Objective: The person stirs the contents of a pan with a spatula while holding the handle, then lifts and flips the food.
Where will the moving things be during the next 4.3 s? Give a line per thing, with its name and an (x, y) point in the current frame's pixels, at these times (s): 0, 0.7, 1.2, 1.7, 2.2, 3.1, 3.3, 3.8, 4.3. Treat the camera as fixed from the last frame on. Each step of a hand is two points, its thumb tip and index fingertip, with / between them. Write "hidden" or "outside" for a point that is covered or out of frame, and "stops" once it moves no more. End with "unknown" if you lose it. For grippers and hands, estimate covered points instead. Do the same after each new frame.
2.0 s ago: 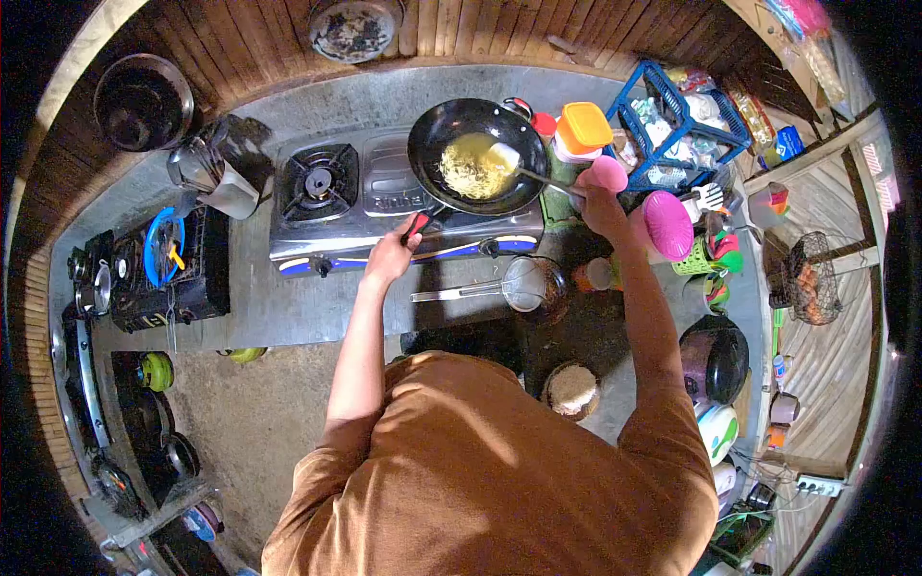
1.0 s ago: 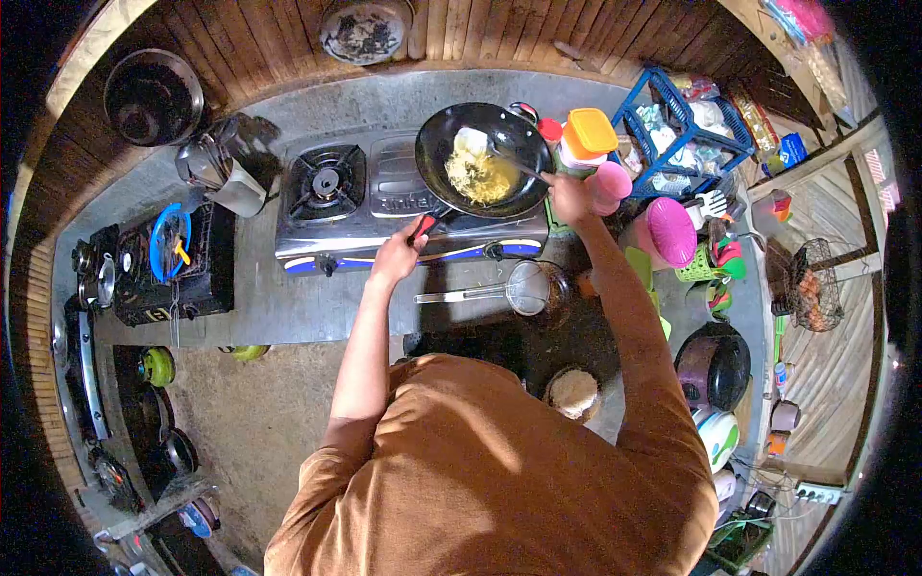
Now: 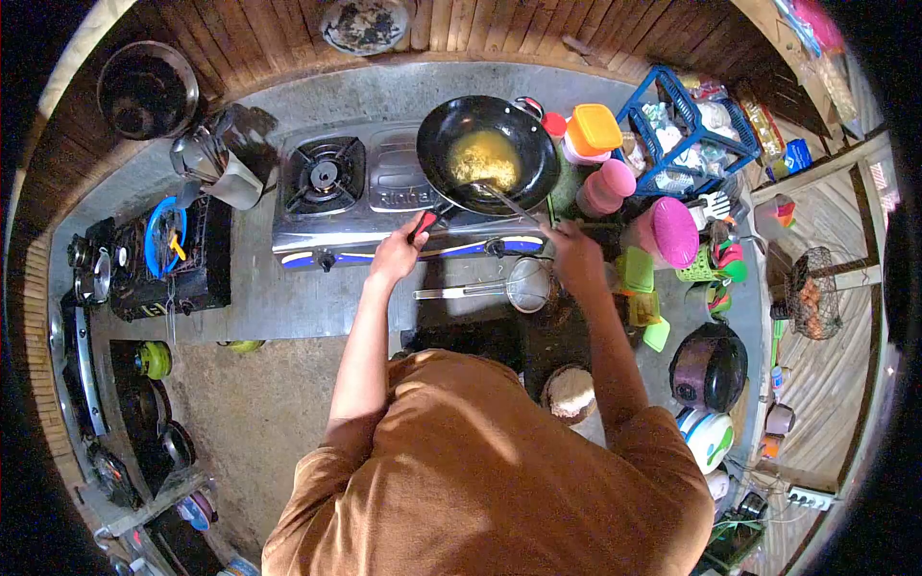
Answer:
metal spatula: (511, 204) (551, 171) (528, 170) (527, 178) (555, 165) (542, 153) (528, 163) (537, 158) (530, 173)
right hand: (564, 250)/(548, 227) (584, 211)/(583, 199) (568, 211)/(564, 196) (560, 205)/(554, 192) (587, 203)/(586, 188) (573, 189)/(567, 174) (562, 189)/(558, 177) (578, 195)/(570, 182) (564, 202)/(559, 191)

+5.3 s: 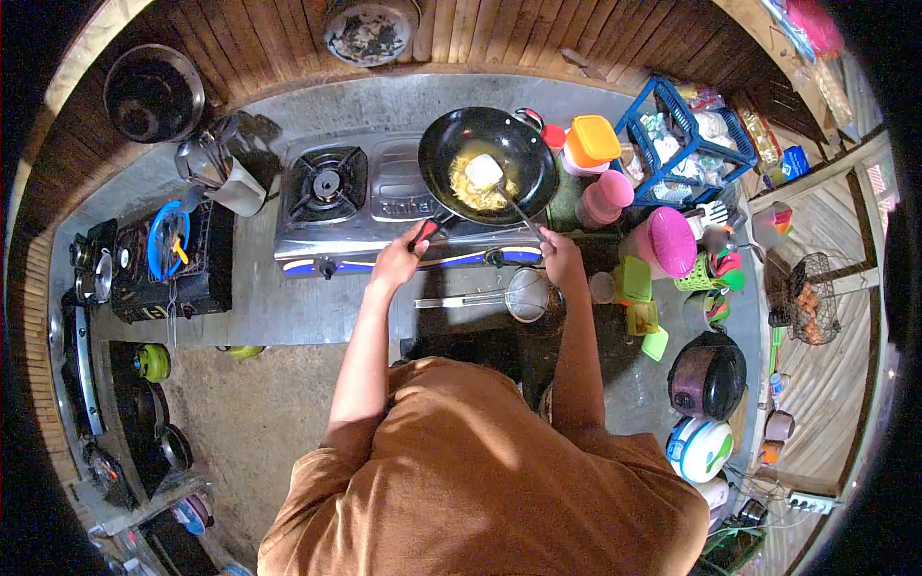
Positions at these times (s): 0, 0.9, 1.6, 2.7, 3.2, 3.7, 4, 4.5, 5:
metal spatula: (510, 202) (506, 201) (515, 187) (513, 199) (520, 173) (526, 174) (548, 185) (503, 196) (527, 184)
right hand: (543, 242)/(541, 228) (538, 239)/(535, 228) (545, 210)/(541, 202) (554, 228)/(545, 218) (553, 194)/(548, 182) (567, 209)/(560, 194) (579, 217)/(576, 205) (553, 229)/(545, 216) (561, 215)/(556, 202)

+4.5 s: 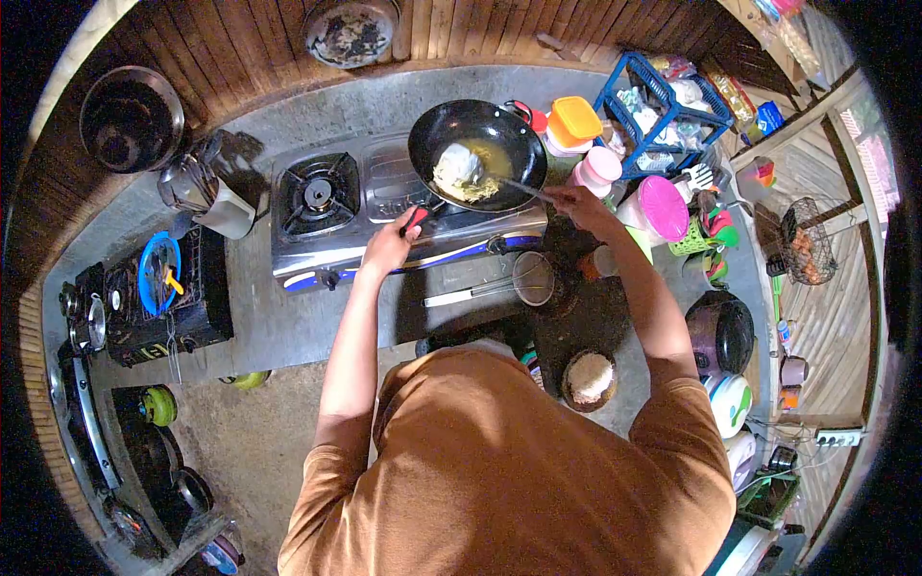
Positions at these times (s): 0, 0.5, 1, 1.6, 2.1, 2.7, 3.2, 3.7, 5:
metal spatula: (503, 180) (521, 168) (525, 164) (519, 195) (530, 147) (511, 165) (546, 170) (520, 150) (529, 170)
right hand: (556, 206)/(546, 195) (558, 193)/(551, 182) (573, 190)/(567, 179) (570, 207)/(558, 197) (570, 175)/(563, 165) (564, 190)/(554, 174) (588, 183)/(583, 171) (563, 176)/(553, 164) (572, 191)/(567, 180)

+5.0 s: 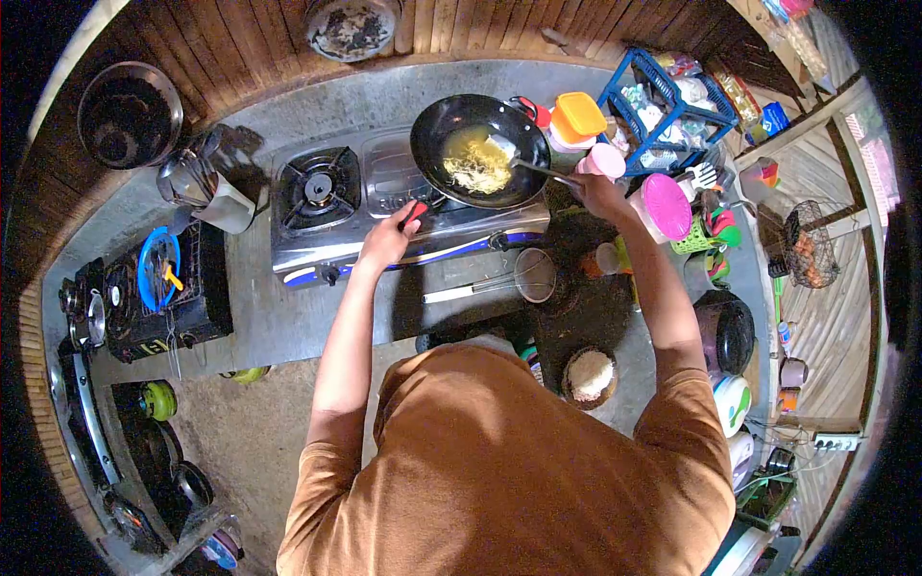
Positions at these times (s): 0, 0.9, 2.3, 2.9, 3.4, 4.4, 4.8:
metal spatula: (532, 167) (519, 164) (534, 148) (497, 188) (532, 148) (546, 160) (510, 185)
right hand: (575, 188)/(570, 177) (557, 184)/(551, 172) (574, 179)/(566, 163) (555, 210)/(543, 197) (568, 180)/(562, 164) (588, 181)/(588, 175) (569, 200)/(559, 190)

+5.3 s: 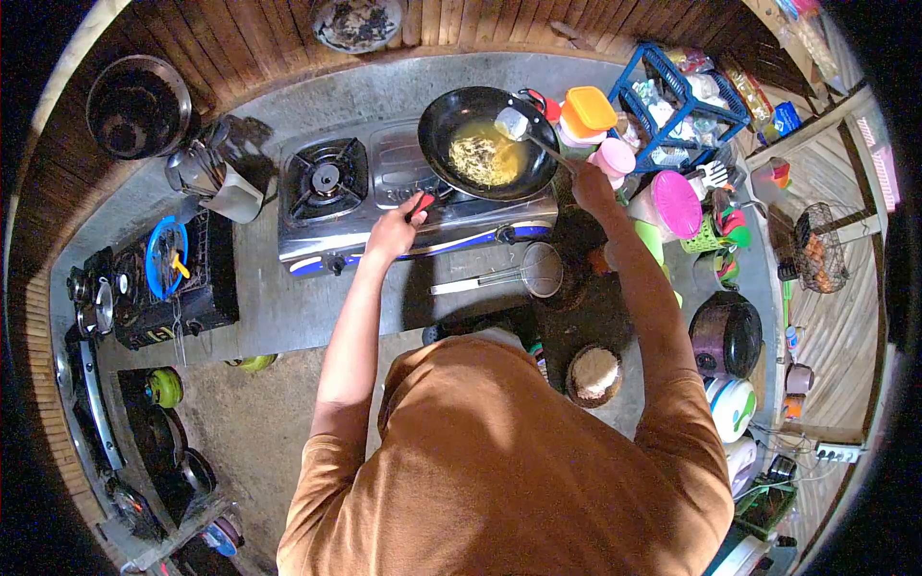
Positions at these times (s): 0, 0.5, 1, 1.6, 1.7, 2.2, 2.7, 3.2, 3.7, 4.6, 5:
metal spatula: (542, 145) (526, 155) (559, 179) (539, 152) (550, 156) (532, 169) (559, 154) (522, 163) (528, 161) (554, 170) (523, 159)
right hand: (572, 175)/(567, 160) (581, 185)/(569, 166) (638, 196)/(614, 183) (588, 186)/(579, 166) (607, 182)/(606, 170) (581, 190)/(587, 182) (587, 181)/(590, 175) (565, 189)/(562, 181) (559, 185)/(561, 179) (595, 190)/(600, 179) (571, 186)/(567, 181)

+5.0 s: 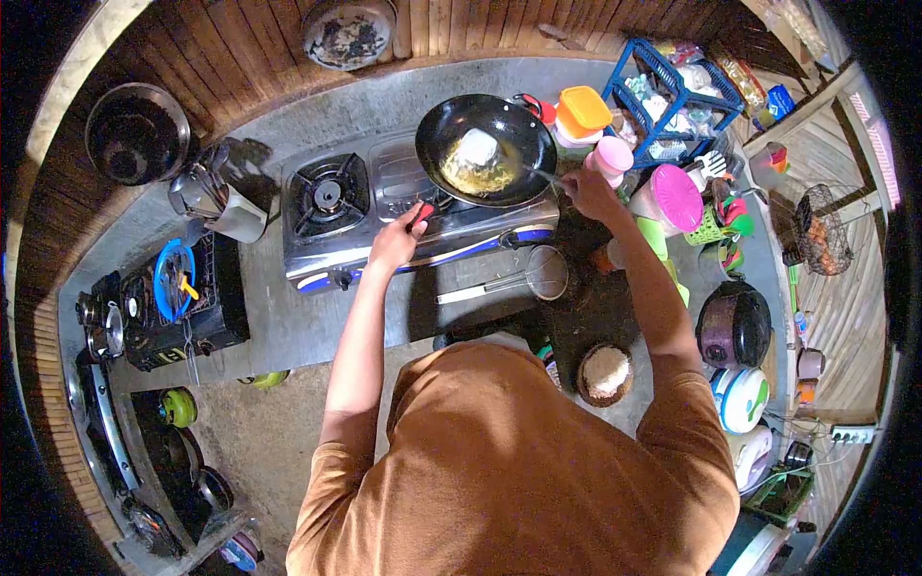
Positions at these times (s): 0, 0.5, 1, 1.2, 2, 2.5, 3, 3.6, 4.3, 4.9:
metal spatula: (520, 164) (536, 171) (525, 144) (537, 137) (548, 149) (516, 191) (475, 180) (475, 178) (506, 179) (507, 180)
right hand: (570, 188)/(565, 183) (581, 191)/(580, 176) (569, 177)/(565, 166) (575, 171)/(571, 162) (584, 179)/(585, 170) (559, 205)/(553, 195) (511, 218)/(509, 210) (503, 219)/(502, 213) (538, 220)/(532, 207) (550, 217)/(541, 203)

